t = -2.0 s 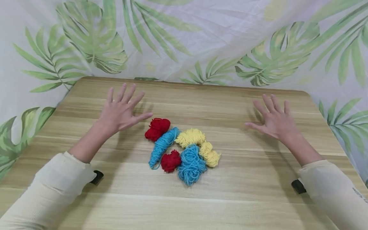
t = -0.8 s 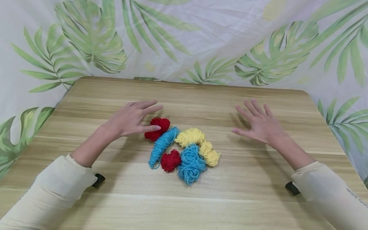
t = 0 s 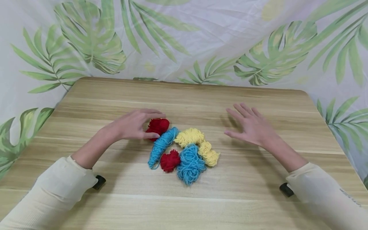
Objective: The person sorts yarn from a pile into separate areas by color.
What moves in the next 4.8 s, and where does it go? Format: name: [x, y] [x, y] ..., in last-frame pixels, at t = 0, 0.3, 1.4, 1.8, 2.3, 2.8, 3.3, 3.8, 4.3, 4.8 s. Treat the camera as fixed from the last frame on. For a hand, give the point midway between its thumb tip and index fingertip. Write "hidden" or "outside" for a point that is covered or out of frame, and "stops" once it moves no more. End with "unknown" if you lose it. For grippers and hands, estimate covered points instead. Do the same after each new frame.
large red yarn bundle: [158, 128] [158, 128] [157, 128] [156, 126] [154, 122] [150, 118] [146, 116] [143, 114] [138, 112] [132, 110]
left hand: [156, 126] [155, 128] [151, 127] [150, 126] [148, 121] [144, 118] [140, 116] [137, 114] [132, 112] [128, 110]
right hand: [219, 120] [214, 121] [200, 126] [196, 126] [190, 126] [183, 129] [179, 133] [177, 136] [174, 139] [172, 142]

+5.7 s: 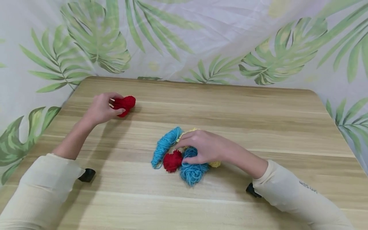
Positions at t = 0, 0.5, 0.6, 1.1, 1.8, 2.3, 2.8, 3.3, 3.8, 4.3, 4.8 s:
large red yarn bundle: [123, 105] [118, 105] [118, 104] [113, 107] [109, 110] stops
small red yarn ball: [173, 161] [173, 161] [173, 161] [173, 161] [171, 162] [172, 161] [172, 160] [172, 159] [170, 157] [168, 152] [166, 144]
left hand: [119, 105] [114, 105] [113, 105] [108, 105] [105, 110] stops
right hand: [172, 156] [170, 158] [170, 159] [167, 160] [167, 160] [169, 159] [171, 158] [171, 157] [169, 154] [168, 148] [167, 143]

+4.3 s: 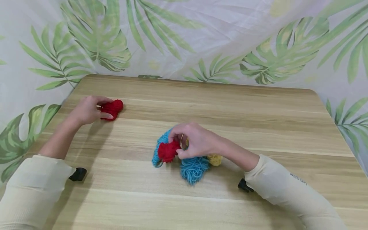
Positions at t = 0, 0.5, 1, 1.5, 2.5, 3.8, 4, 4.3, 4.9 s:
small red yarn ball: [168, 151] [167, 143] [165, 139] [165, 134] [158, 129] [150, 118] [148, 117] [145, 117] [139, 117]
right hand: [168, 147] [167, 142] [166, 138] [165, 133] [157, 128] [148, 118] [147, 117] [144, 116] [138, 116]

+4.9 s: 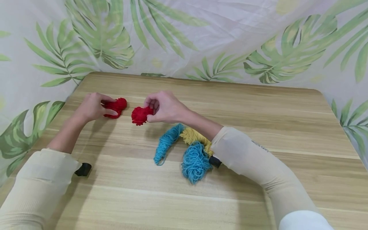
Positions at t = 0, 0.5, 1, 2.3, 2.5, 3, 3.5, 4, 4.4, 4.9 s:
small red yarn ball: [141, 115] [137, 114] [138, 108] [134, 106] [134, 107] [131, 109] [130, 110] stops
right hand: [140, 114] [136, 113] [137, 109] [132, 105] [132, 105] [129, 108] [128, 110] [128, 108] stops

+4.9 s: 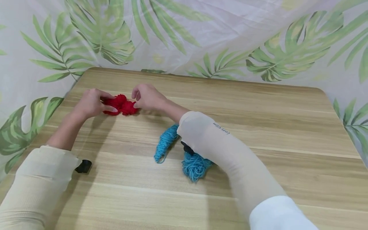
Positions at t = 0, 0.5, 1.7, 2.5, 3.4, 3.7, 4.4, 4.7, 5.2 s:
large yellow yarn bundle: [191, 134] [191, 134] [191, 134] [191, 134] [191, 134] [198, 134] [203, 125] [206, 118] [211, 108]
left hand: [110, 105] [110, 105] [116, 99] [140, 102] [155, 108] [157, 108] [165, 109] [168, 109] [175, 111]
right hand: [128, 103] [140, 100] [174, 118] [187, 121] [195, 130] [195, 132] [202, 124] [204, 118] [209, 109]

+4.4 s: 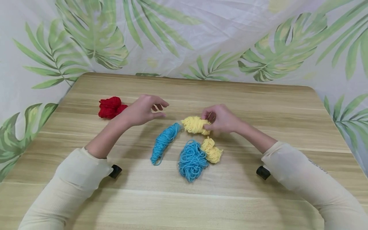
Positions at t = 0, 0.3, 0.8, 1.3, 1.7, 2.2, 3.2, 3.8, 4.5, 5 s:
large yellow yarn bundle: [196, 125] [200, 119] [204, 109] [206, 104] [207, 100] [208, 97] stops
left hand: [160, 111] [163, 112] [170, 113] [177, 115] [182, 116] [189, 119] [201, 133] [204, 141] [200, 145] [199, 144]
right hand: [197, 125] [199, 119] [203, 110] [204, 105] [205, 101] [206, 98] stops

